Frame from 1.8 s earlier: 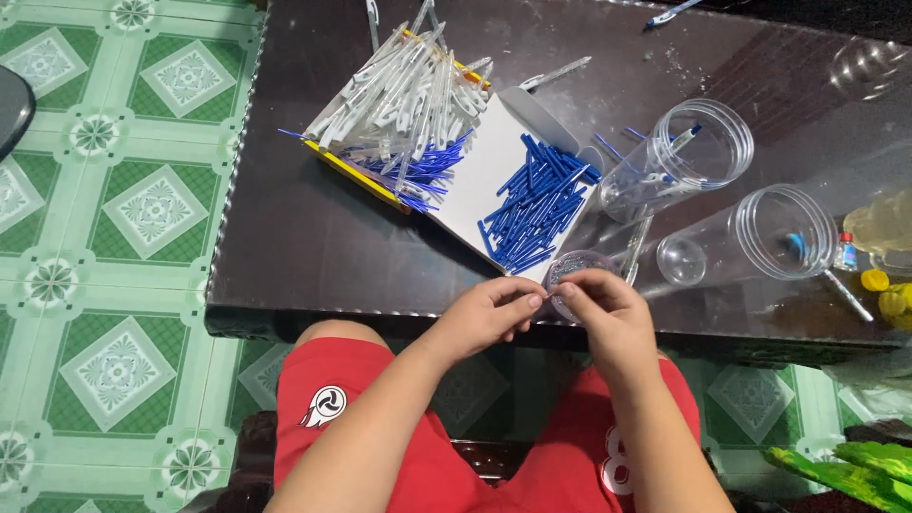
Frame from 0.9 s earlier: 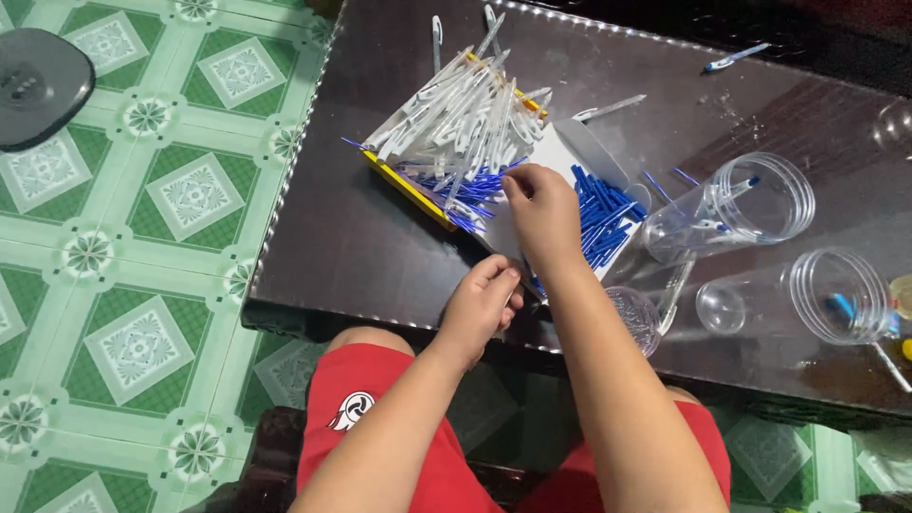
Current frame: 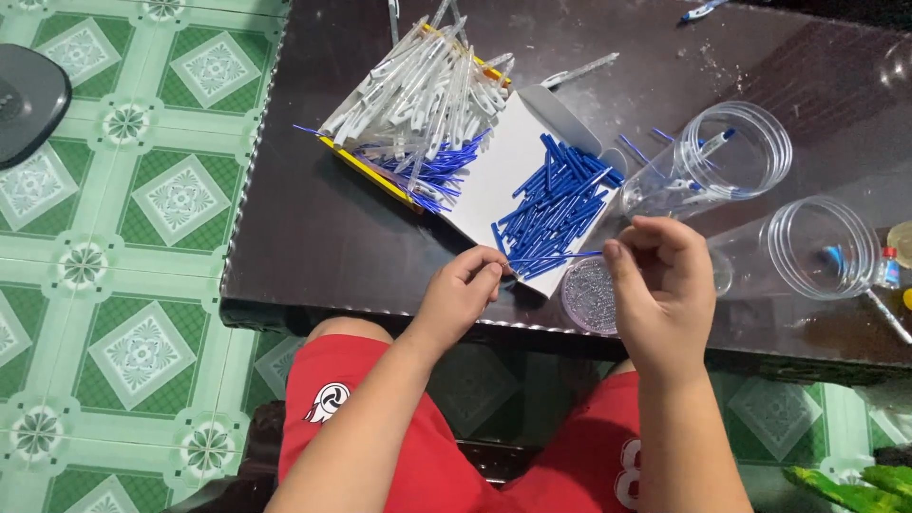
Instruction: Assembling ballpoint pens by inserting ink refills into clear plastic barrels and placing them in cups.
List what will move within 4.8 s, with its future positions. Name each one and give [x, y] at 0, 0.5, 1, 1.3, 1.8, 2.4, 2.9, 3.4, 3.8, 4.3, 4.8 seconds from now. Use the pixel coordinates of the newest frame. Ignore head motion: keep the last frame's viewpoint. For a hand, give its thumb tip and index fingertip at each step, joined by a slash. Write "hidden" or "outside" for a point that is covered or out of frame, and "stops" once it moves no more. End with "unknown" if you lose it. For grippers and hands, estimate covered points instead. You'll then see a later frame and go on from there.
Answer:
clear pen barrel with white clip: hidden hidden hidden hidden [495, 289] hidden hidden [518, 286] [523, 295] [515, 290] [517, 285]
thin blue ink refill: [560, 258] [531, 280] hidden hidden hidden hidden hidden hidden hidden hidden hidden
short dark blue pen tube: hidden hidden [532, 274] [521, 267] [522, 268] [549, 259] [550, 260] [531, 272] stops
left hand: [496, 268]/[507, 271] [523, 296]/[538, 290] [518, 284]/[531, 281] [507, 272]/[518, 272] [506, 267]/[518, 270] [516, 277]/[526, 274] [518, 281]/[528, 277] [519, 288]/[528, 252] [522, 302]/[526, 260] [516, 297]/[526, 282] [515, 296]/[520, 260]
right hand: [610, 246]/[641, 220] [536, 287]/[532, 256] [546, 271]/[548, 270] [533, 275]/[542, 279] [536, 273]/[544, 275] [566, 252]/[574, 229] [568, 250]/[578, 231] [540, 257]/[534, 247] [524, 280]/[516, 267] [532, 280]/[525, 282] [529, 263]/[533, 292]

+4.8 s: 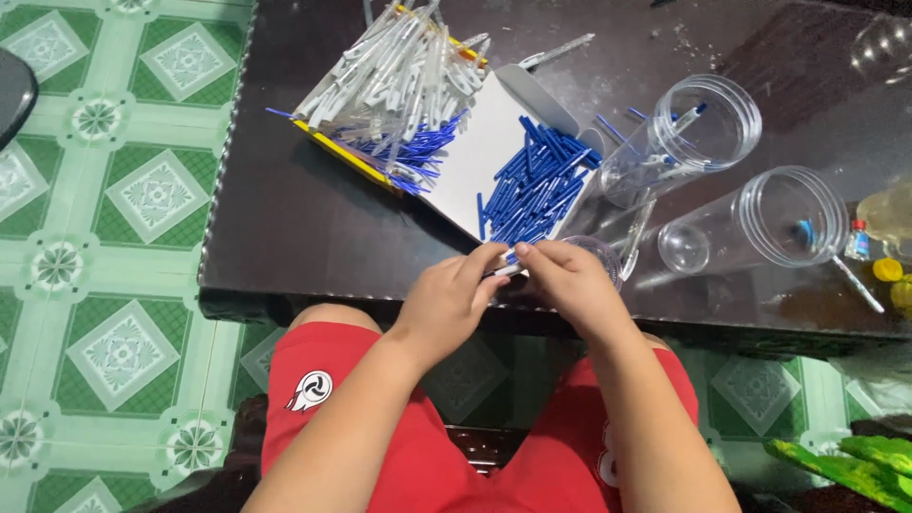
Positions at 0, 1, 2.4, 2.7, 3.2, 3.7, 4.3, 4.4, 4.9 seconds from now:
clear pen barrel with white clip: [503, 269] [739, 108] hidden hidden hidden hidden hidden hidden hidden
left hand: [501, 280]/[505, 243] [500, 269]/[509, 251] [502, 266]/[511, 252] [502, 266]/[512, 255] [504, 269]/[513, 265] [483, 247]/[493, 241] [381, 200]/[385, 194] [378, 198]/[381, 192] [413, 203]/[382, 165]
right hand: [514, 247]/[519, 276] [801, 88]/[798, 88] [659, 165]/[671, 95] [663, 148]/[677, 103] [663, 120]/[692, 56] [702, 91]/[712, 60] [617, 239]/[612, 221] [614, 239]/[608, 224] [586, 250]/[577, 239]

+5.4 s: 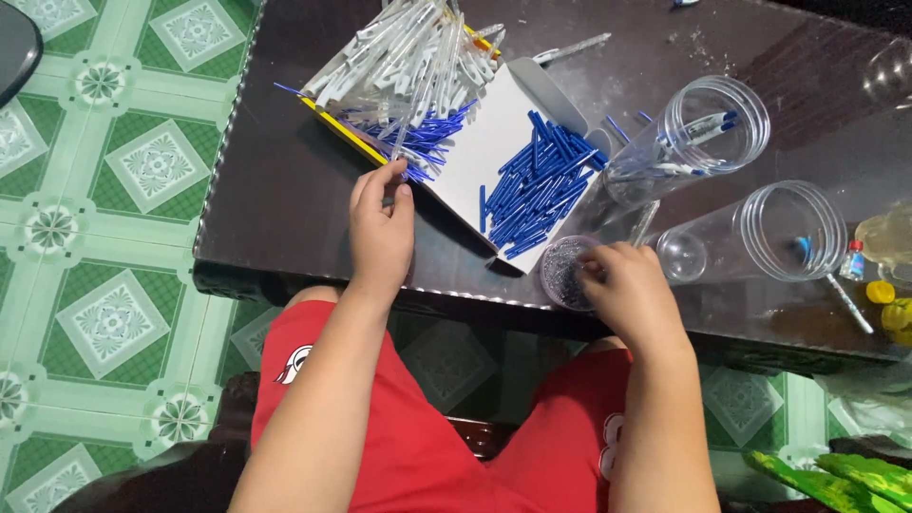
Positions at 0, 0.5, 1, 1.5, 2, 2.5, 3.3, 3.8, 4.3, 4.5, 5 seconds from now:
clear pen barrel with white clip: hidden hidden hidden [511, 276] [405, 274] [407, 285] [453, 313] [473, 320] [503, 297] [497, 285] hidden
left hand: [404, 188]/[404, 162] [403, 143]/[399, 140] [406, 137]/[388, 137] [505, 334]/[497, 333] [441, 301]/[448, 292] [409, 257]/[430, 254] [460, 319]/[476, 307] [486, 322]/[502, 317] [519, 290]/[535, 286] [512, 279]/[528, 281] [523, 293]/[536, 295]
right hand: [586, 280]/[582, 265] [570, 252]/[571, 244] [575, 244]/[575, 237] [531, 260]/[531, 238] [401, 245]/[395, 243] [432, 171]/[422, 163] [654, 249]/[671, 228] [578, 281]/[582, 267] [580, 281]/[577, 273] [549, 293]/[546, 285] [683, 238]/[674, 213]

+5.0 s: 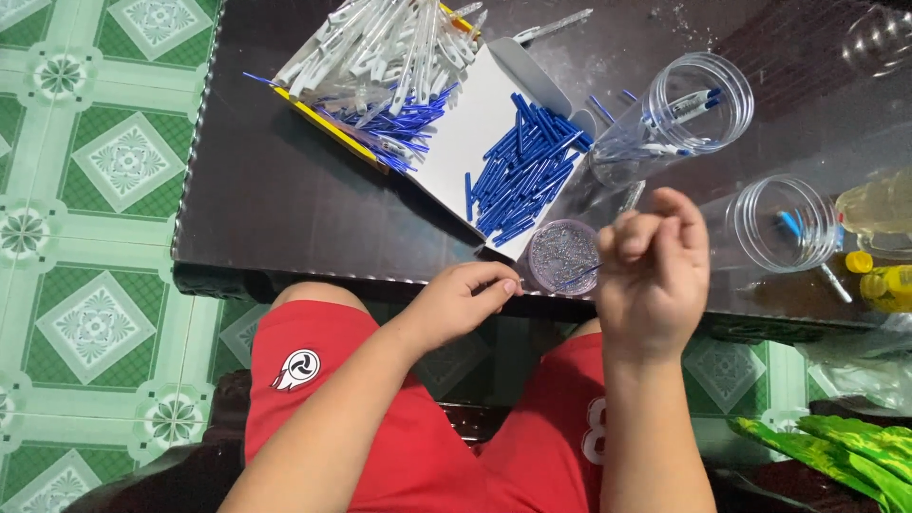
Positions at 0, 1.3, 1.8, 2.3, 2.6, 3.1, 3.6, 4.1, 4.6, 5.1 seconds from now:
short dark blue pen tube: hidden hidden [501, 244] [498, 243] [508, 242] [510, 254] [511, 261] hidden hidden hidden
left hand: [513, 281]/[526, 282] [495, 263]/[509, 264] [487, 257]/[499, 255] [482, 252]/[493, 252] [482, 254]/[494, 254] [492, 265]/[504, 264] [495, 270]/[507, 270] [505, 281]/[510, 269] [492, 286]/[491, 266] [491, 274]/[489, 262]
right hand: [671, 220]/[663, 194] [535, 246]/[529, 245] [514, 247]/[512, 241] [512, 254]/[516, 243] [531, 236]/[530, 232] [543, 257]/[516, 245] [539, 260]/[518, 249] [510, 271]/[485, 236] [485, 262]/[471, 243] [498, 260]/[496, 272]

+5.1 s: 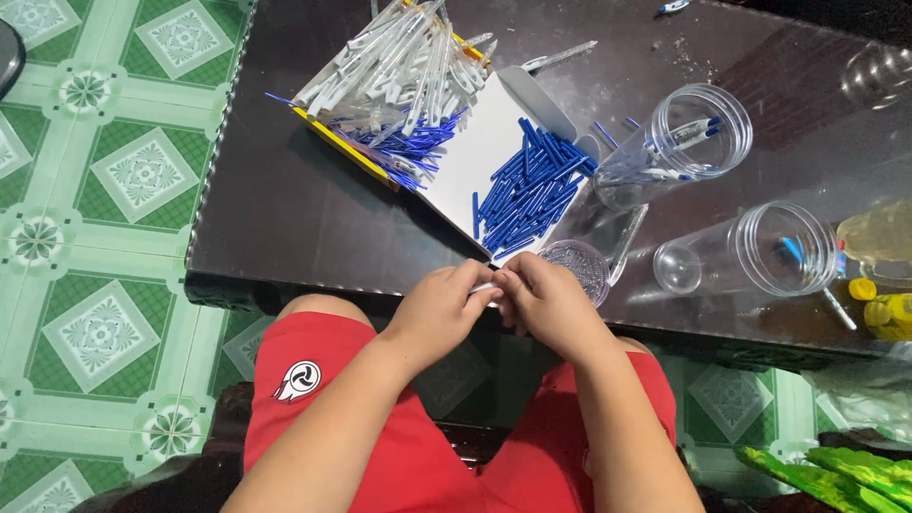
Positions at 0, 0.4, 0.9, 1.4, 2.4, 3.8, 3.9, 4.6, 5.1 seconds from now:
clear pen barrel with white clip: [483, 289] [483, 283] [557, 270] [699, 141] hidden hidden hidden hidden hidden
clear pen barrel with white clip: hidden hidden hidden hidden hidden [529, 280] [530, 291] [512, 290] [515, 294]
left hand: [494, 291]/[492, 279] [490, 291]/[485, 272] [511, 292]/[514, 280] [501, 278]/[502, 290] [509, 278]/[502, 287] [513, 297]/[524, 285] [517, 300]/[523, 297] stops
right hand: [501, 278]/[499, 290] [498, 266]/[496, 269] [619, 262]/[625, 251] [762, 114]/[760, 123] [412, 119]/[407, 105] [549, 281]/[558, 269] [555, 282]/[556, 272] [548, 277]/[551, 269] [544, 272]/[546, 261]

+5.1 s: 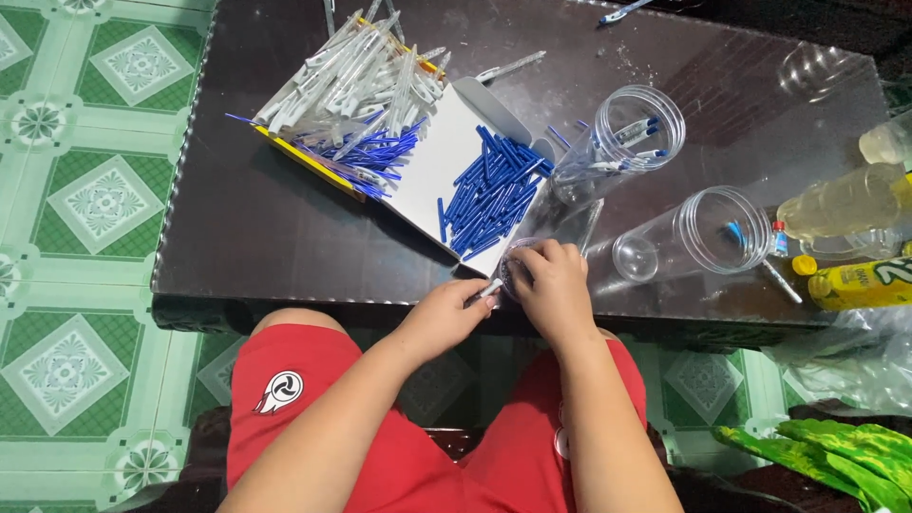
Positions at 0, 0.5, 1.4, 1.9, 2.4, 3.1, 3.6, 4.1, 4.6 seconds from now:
thin blue ink refill: hidden hidden hidden hidden hidden [372, 183] [396, 187] [493, 279] [500, 288]
left hand: [493, 299]/[495, 287] [490, 294]/[498, 273] [490, 297]/[502, 282] [495, 296]/[505, 287] [479, 315]/[495, 317] [421, 277]/[439, 275] [417, 267]/[432, 277] [431, 283]/[447, 273] [444, 295]/[458, 286]
right hand: [514, 269]/[515, 259] [532, 260]/[539, 256] [526, 264]/[526, 253] [506, 299]/[500, 290] [485, 301]/[479, 282] [390, 191]/[406, 199] [419, 187]/[423, 188] [554, 262]/[559, 286] [557, 269]/[557, 287]

